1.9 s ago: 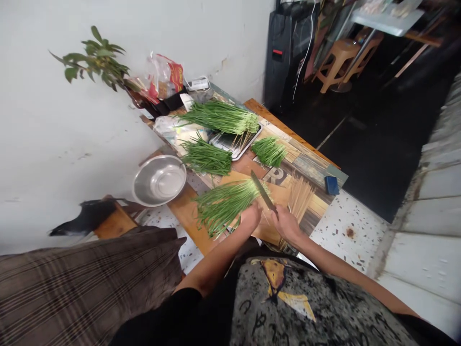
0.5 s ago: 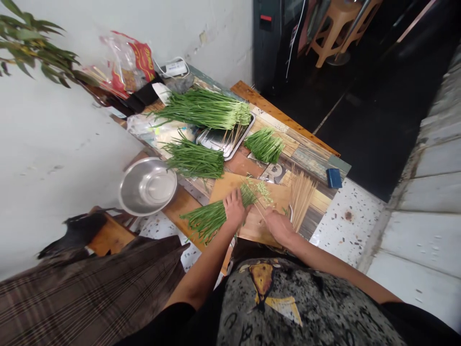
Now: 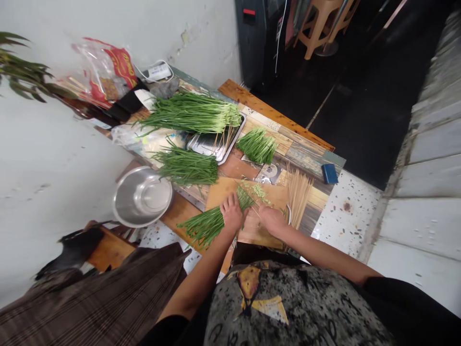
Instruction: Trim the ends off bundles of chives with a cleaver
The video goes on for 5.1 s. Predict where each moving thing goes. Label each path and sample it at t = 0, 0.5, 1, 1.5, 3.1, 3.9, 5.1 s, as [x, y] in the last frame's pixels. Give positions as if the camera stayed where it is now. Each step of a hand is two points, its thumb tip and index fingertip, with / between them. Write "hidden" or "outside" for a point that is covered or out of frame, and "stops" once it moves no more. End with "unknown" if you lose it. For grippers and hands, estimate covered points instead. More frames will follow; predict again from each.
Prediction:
cleaver: [249, 198] [255, 197] [252, 200] [227, 221] [225, 220] [245, 209] [279, 201]
bundle of chives: [216, 219] [213, 221] [221, 214] [223, 213] [229, 213] [233, 203] [233, 203]
left hand: [247, 207]/[235, 194] [245, 207]/[231, 195] [240, 221]/[220, 201] [232, 227]/[210, 211] [226, 225]/[217, 217] [210, 217]/[209, 215] [222, 171]/[222, 152]
right hand: [260, 215]/[262, 211] [268, 216]/[270, 212] [267, 221]/[269, 220] [249, 238]/[249, 234] [245, 239]/[244, 232] [264, 231]/[264, 229] [291, 224]/[288, 225]

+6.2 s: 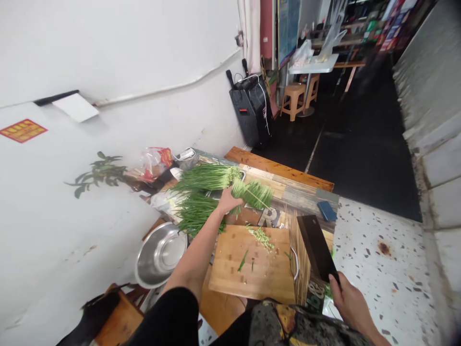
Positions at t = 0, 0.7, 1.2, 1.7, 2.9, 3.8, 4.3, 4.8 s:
cleaver: [317, 248] [292, 242] [290, 244] [288, 245] [289, 251] [265, 250] [252, 249] [252, 252]
bundle of chives: hidden hidden [208, 182] [191, 174] [217, 267] [220, 275] stops
left hand: [241, 201]/[240, 194] [237, 185]/[235, 181] [222, 189]/[218, 182] [207, 167]/[202, 161] [240, 269]/[235, 252] [250, 260]/[237, 244] [248, 257]/[240, 243] [248, 257]/[241, 243]
right hand: [329, 278]/[329, 279] [300, 268]/[301, 268] [300, 270]/[300, 270] [300, 270]/[301, 272] [308, 277]/[313, 284] [280, 271]/[284, 274] [267, 270]/[271, 271] [268, 272]/[268, 271]

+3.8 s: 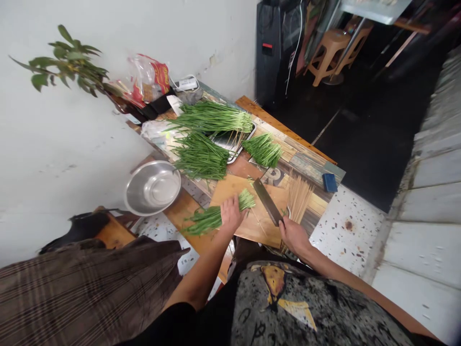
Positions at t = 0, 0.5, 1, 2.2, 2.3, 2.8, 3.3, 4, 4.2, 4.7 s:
cleaver: [268, 202] [254, 199] [253, 202] [250, 195] [251, 193] [263, 197] [248, 196] [227, 209] [226, 210] hidden
bundle of chives: [218, 215] [216, 218] [217, 217] [218, 214] [217, 215] [221, 209] [223, 210] [226, 207] [227, 206] [233, 200]
left hand: [248, 208]/[238, 193] [247, 206]/[241, 192] [247, 206]/[241, 193] [247, 206]/[242, 193] [247, 206]/[242, 193] [251, 197]/[243, 185] [233, 217]/[217, 201] [227, 216]/[219, 207] [227, 216]/[220, 207] [222, 215]/[223, 215]
right hand: [280, 221]/[281, 224] [266, 219]/[268, 220] [268, 220]/[265, 220] [261, 213]/[262, 211] [259, 214]/[263, 213] [275, 214]/[276, 210] [262, 216]/[264, 217] [246, 228]/[245, 224] [244, 227]/[243, 224] unknown

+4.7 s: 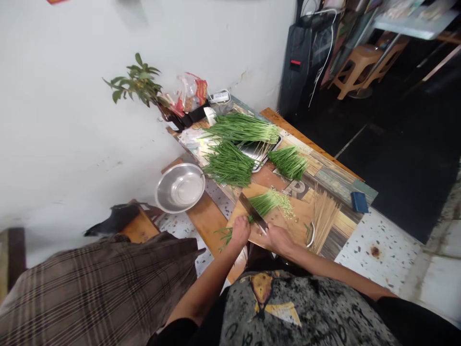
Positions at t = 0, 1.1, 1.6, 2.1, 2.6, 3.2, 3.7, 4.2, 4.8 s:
cleaver: hidden [307, 205] [322, 218] [338, 222] [333, 220] [319, 210] [313, 206] [312, 209] [317, 210]
bundle of chives: [256, 209] [265, 200] [272, 201] [273, 182] [290, 151] hidden hidden hidden hidden
bundle of chives: hidden hidden hidden hidden hidden [248, 124] [248, 124] [247, 123] [230, 81]
left hand: [245, 223]/[245, 222] [248, 163]/[252, 157] [271, 216]/[264, 192] [271, 193]/[267, 173] [290, 150]/[287, 140] [264, 141]/[271, 120] [263, 134]/[266, 120] [260, 136]/[262, 121] [251, 83]/[236, 55]

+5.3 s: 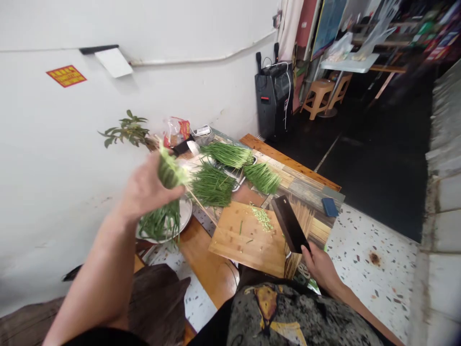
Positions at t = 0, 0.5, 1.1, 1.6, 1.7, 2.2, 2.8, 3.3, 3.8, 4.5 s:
cleaver: [290, 223] [260, 215] [250, 219] [250, 218] [249, 218] [250, 220] [256, 218] [248, 219] [228, 235] [227, 233]
bundle of chives: [166, 192] [218, 239] [217, 242] [217, 241] [217, 240] [218, 241] [218, 239] [224, 235] [228, 234] [232, 227]
left hand: [187, 187]/[176, 161] [245, 227]/[239, 212] [249, 227]/[241, 214] [249, 227]/[242, 214] [249, 227]/[242, 214] [250, 227]/[243, 214] [246, 225]/[240, 214] [234, 242]/[221, 222] [229, 243]/[220, 234] [225, 244]/[225, 241]
right hand: [302, 245]/[302, 251] [274, 234]/[275, 237] [260, 237]/[263, 237] [263, 236]/[265, 237] [262, 236]/[264, 237] [260, 235]/[263, 236] [266, 236]/[269, 238] [260, 238]/[263, 241] [245, 253]/[245, 249] [242, 249]/[245, 247]

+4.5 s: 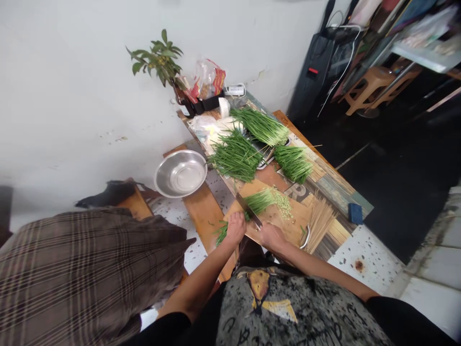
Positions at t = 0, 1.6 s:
cleaver: [249, 210] [312, 219]
bundle of chives: [252, 206] [264, 201]
left hand: [243, 220]/[242, 216] [278, 202]/[268, 184]
right hand: [262, 230]/[264, 229] [321, 242]/[316, 245]

